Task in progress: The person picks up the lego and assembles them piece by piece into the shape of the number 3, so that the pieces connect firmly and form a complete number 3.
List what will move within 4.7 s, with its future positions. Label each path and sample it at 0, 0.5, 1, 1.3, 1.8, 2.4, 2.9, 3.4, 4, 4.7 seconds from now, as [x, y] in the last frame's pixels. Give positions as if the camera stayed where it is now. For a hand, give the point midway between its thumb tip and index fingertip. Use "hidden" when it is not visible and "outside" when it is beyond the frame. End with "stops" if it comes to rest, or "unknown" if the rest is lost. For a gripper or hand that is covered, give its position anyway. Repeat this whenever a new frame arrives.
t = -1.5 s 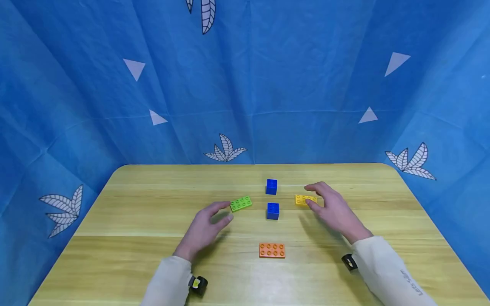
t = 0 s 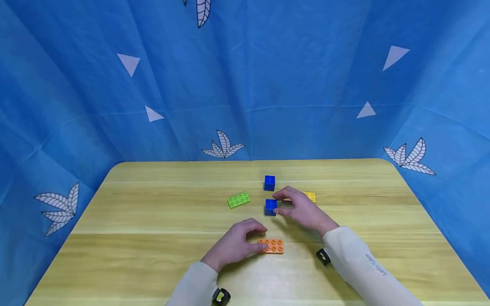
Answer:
blue square lego brick: [271, 207] [271, 207] [272, 207] [274, 206] [276, 206] [280, 207] [283, 210] [283, 217] [282, 227] [278, 240]
right hand: [274, 203] [271, 203] [272, 204] [274, 202] [275, 202] [280, 204] [283, 207] [284, 214] [281, 223] [277, 237]

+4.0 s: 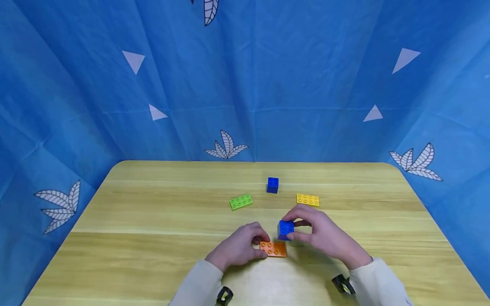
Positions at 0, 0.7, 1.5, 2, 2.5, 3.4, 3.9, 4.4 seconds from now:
blue square lego brick: [286, 230] [282, 244] stops
right hand: [285, 227] [281, 241] [281, 244] [281, 245] stops

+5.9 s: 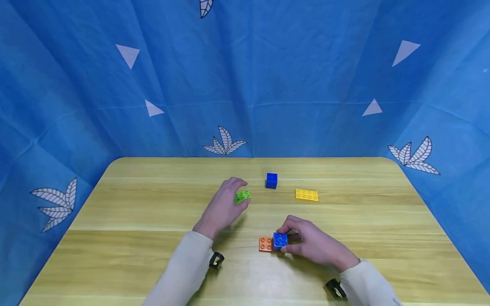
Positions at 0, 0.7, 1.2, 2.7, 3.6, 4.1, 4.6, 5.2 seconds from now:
green lego plate: [240, 197] [241, 196] [241, 197] [250, 203] [256, 214] [262, 223] [269, 233] [275, 237]
left hand: [250, 191] [244, 196] [243, 197] [252, 205] [259, 215] [265, 224] [271, 233] [278, 237]

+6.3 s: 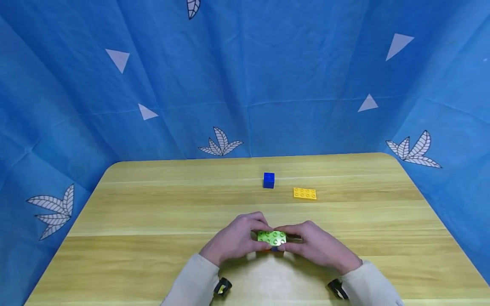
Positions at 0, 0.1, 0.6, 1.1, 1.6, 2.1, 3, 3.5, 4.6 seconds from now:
left hand: [275, 238] [274, 239] [274, 239] [264, 208] [265, 191] [265, 184] [263, 176] [268, 177] [265, 180]

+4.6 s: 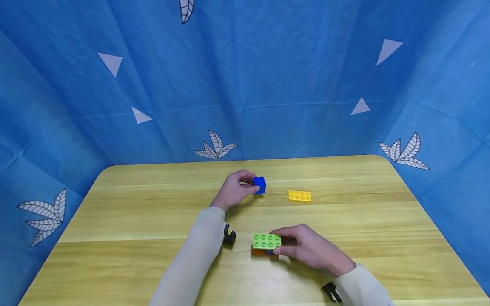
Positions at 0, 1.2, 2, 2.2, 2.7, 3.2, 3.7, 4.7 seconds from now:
blue square lego brick: [260, 185] [261, 192] [264, 195] [266, 196] [268, 201] [272, 210] [270, 219] [274, 234]
left hand: [260, 183] [262, 189] [265, 193] [266, 193] [269, 198] [273, 208] [271, 217] [275, 232]

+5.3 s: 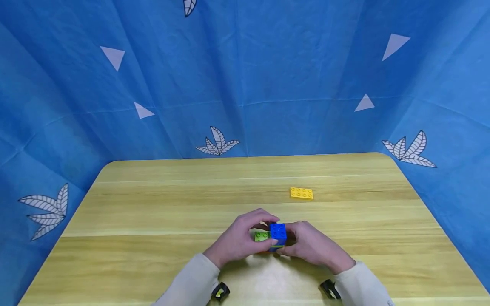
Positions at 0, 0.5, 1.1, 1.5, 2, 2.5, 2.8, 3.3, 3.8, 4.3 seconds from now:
left hand: [280, 232] [281, 235] [280, 235] [280, 235] [279, 234] [274, 206] [281, 193] [284, 187] [290, 187] [295, 190]

